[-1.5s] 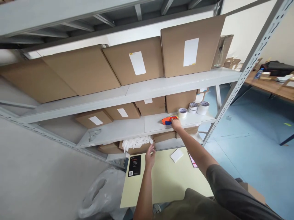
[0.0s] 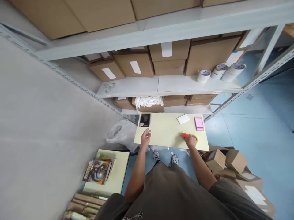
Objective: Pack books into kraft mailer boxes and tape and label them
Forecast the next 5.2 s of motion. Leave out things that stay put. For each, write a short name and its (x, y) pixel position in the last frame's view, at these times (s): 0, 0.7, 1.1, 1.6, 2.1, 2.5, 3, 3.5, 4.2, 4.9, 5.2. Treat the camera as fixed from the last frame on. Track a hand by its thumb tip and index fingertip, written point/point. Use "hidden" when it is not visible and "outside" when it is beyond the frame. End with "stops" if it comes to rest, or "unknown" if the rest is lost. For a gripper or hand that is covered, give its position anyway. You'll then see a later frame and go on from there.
sheet of translucent white wrap: hidden hidden hidden hidden (118, 136) (117, 136) (101, 132) (104, 129) (157, 130) (157, 130) (155, 131)
left hand: (150, 133)/(149, 129) (116, 140)/(114, 137) (108, 142)/(108, 140) (125, 141)/(125, 140) (120, 139)/(116, 137) (120, 138)/(116, 137) (111, 134)/(108, 132) (115, 128)/(116, 128) (150, 125)/(150, 123) (155, 136)/(154, 131) (151, 137)/(152, 130)
right hand: (186, 138)/(187, 136) (136, 129)/(136, 125) (121, 131)/(121, 127) (121, 131)/(121, 128) (127, 134)/(127, 132) (126, 133)/(126, 133) (115, 129)/(114, 129) (122, 127)/(119, 126) (167, 138)/(166, 135) (159, 144)/(160, 136) (159, 142)/(161, 134)

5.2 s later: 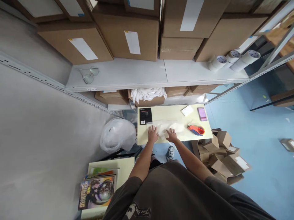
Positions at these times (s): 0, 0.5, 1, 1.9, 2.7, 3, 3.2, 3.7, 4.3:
small black book: (146, 116) (145, 116) (130, 118) (145, 128) (144, 127) (144, 129) (146, 129) (143, 130) (151, 129)
sheet of translucent white wrap: (166, 129) (161, 126) (161, 126) (168, 127) (165, 125) (168, 128) (167, 127) (166, 127) (165, 128)
left hand: (158, 135)/(157, 127) (142, 124)/(140, 121) (128, 124)/(127, 124) (143, 136)/(141, 135) (142, 136)/(140, 134) (142, 137)/(140, 136) (143, 137)/(140, 136) (141, 138)/(139, 137) (147, 134)/(144, 133)
right hand: (167, 139)/(167, 130) (148, 122)/(148, 117) (157, 124)/(158, 119) (169, 135)/(168, 127) (173, 132)/(170, 130) (169, 134)/(169, 131) (168, 130)/(170, 126) (163, 131)/(167, 124) (159, 134)/(160, 129)

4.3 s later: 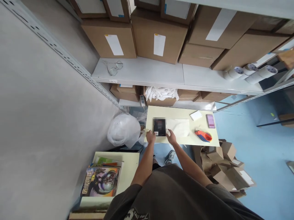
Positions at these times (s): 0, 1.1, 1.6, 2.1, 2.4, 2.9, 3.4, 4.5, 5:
small black book: (159, 127) (156, 128) (166, 124) (169, 127) (169, 127) (161, 127) (167, 124) (155, 116) (152, 113)
sheet of translucent white wrap: (175, 128) (171, 127) (176, 128) (175, 128) (173, 127) (165, 126) (171, 125) (155, 116) (152, 113)
left hand: (155, 132)/(152, 130) (152, 131)/(151, 130) (169, 132)/(168, 128) (177, 144)/(178, 138) (163, 134)/(162, 131) (160, 133)/(157, 131) (171, 131)/(168, 127) (152, 123)/(151, 120) (148, 121)/(146, 116)
right hand: (167, 134)/(167, 129) (159, 135)/(159, 129) (171, 128)/(171, 126) unknown

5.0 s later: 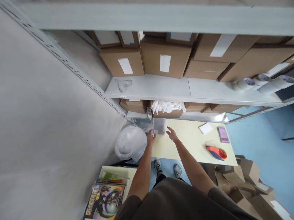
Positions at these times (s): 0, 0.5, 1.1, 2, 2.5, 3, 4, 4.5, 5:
kraft mailer box with white labels: hidden outside outside outside outside outside (155, 179) (185, 148) (181, 140)
left hand: (156, 135)/(154, 129) (157, 157)/(152, 151) outside unknown
right hand: (166, 131)/(166, 127) (167, 147)/(163, 139) outside outside outside unknown

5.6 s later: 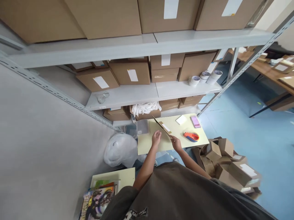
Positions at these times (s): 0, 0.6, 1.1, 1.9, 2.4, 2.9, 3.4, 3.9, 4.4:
kraft mailer box with white labels: (163, 128) (169, 131) (167, 130) (166, 131) (166, 132) (166, 133) (166, 137) (167, 131) (167, 132)
left hand: (161, 132)/(159, 130) (159, 125)/(153, 122) (161, 130)/(154, 125) (158, 132)/(157, 125) (157, 129)/(158, 127) (158, 132)/(158, 129) (160, 136)/(158, 133) (160, 127)/(156, 125) (160, 128)/(157, 127)
right hand: (171, 140)/(168, 135) (179, 135)/(177, 129) (176, 135)/(175, 126) (174, 133)/(174, 128) (173, 133)/(175, 130) (172, 134)/(177, 129) (173, 137)/(176, 131) (174, 131)/(175, 126) (194, 139)/(192, 134)

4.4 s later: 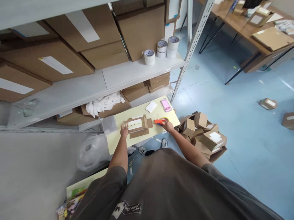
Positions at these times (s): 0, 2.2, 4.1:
orange and blue tape dispenser: (161, 122) (139, 125) (136, 124)
kraft mailer box with white labels: (136, 126) (135, 133) hidden
right hand: (164, 126)/(162, 121) (137, 129)/(141, 126) (132, 126)/(139, 123)

